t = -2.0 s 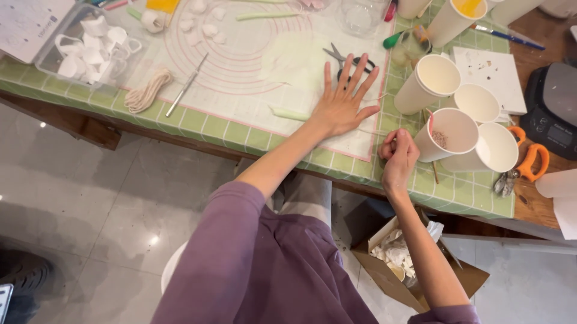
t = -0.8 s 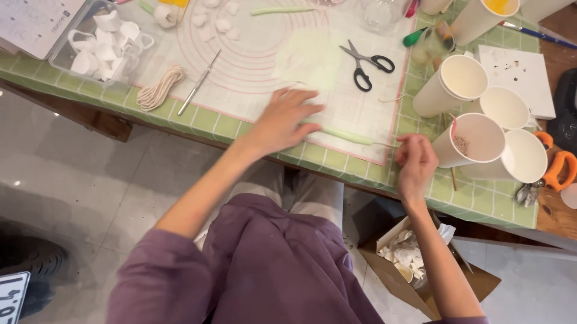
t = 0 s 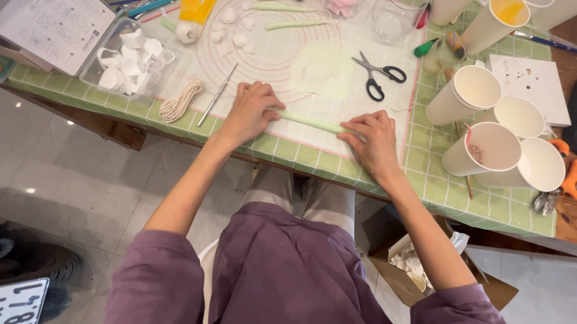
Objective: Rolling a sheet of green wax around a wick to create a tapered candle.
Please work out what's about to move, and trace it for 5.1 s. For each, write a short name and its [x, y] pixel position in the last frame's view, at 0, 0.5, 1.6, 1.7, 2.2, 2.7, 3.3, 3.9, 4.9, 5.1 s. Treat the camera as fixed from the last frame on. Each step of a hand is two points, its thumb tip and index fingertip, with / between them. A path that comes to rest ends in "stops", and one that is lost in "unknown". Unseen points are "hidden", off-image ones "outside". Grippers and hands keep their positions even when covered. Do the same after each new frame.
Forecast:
pale green wax taper candle with wick: [308, 121] [299, 123] [305, 119] [305, 119] [311, 111] [310, 117] [322, 116] [367, 133] [363, 167] [361, 168]
left hand: [277, 119]/[282, 110] [362, 128]/[362, 90] [373, 118]/[370, 74] [372, 125]/[370, 80] [376, 100]/[373, 58] [378, 111]/[375, 70] [343, 132]/[348, 113] [372, 119]/[390, 124] [368, 145]/[392, 170] [370, 144]/[393, 171]
right hand: [341, 139]/[348, 122] [407, 128]/[402, 121] [411, 128]/[400, 127] [411, 130]/[400, 128] [425, 110]/[412, 110] [404, 120]/[398, 117] [415, 129]/[407, 126] [399, 109]/[393, 90] [409, 133]/[387, 127] [415, 132]/[397, 133]

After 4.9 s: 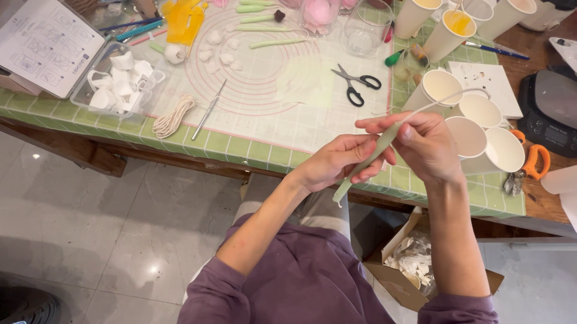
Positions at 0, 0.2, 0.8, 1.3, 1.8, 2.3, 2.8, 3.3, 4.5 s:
pale green wax taper candle with wick: [367, 161] [365, 162] [364, 153] [359, 149] [359, 151] [362, 152] [360, 153] [360, 153] [364, 114]
left hand: [371, 140]/[392, 161] [372, 138]/[393, 162] [374, 130]/[393, 137] [365, 124]/[386, 142] [363, 127]/[384, 146] [367, 128]/[386, 148] [365, 122]/[386, 154] [363, 116]/[382, 150] [371, 111]/[374, 94]
right hand: [404, 127]/[384, 124] [408, 126]/[393, 129] [415, 117]/[397, 120] [403, 109]/[385, 111] [406, 112]/[375, 103] [406, 118]/[383, 117] [410, 113]/[385, 107] [402, 108]/[385, 106] [379, 92]/[374, 86]

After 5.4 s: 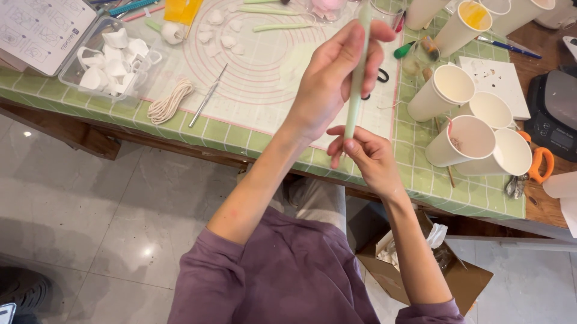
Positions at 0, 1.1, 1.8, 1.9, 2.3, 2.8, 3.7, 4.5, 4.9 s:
pale green wax taper candle with wick: [358, 76] [364, 79] [376, 95] [377, 95] [380, 103] [367, 81] [365, 76] [360, 76] [372, 69]
left hand: [354, 34]/[390, 42] [363, 72]/[378, 86] [382, 88]/[392, 94] [385, 90]/[393, 94] [392, 89]/[406, 85] [382, 70]/[381, 60] [356, 69]/[372, 62] [358, 69]/[371, 68] [367, 56]/[382, 55]
right hand: [346, 138]/[332, 131] [351, 129]/[337, 131] [375, 129]/[358, 137] [378, 132]/[358, 135] [383, 127]/[367, 145] [355, 134]/[342, 132] [362, 111]/[339, 122] [353, 130]/[334, 123] [369, 113]/[349, 122]

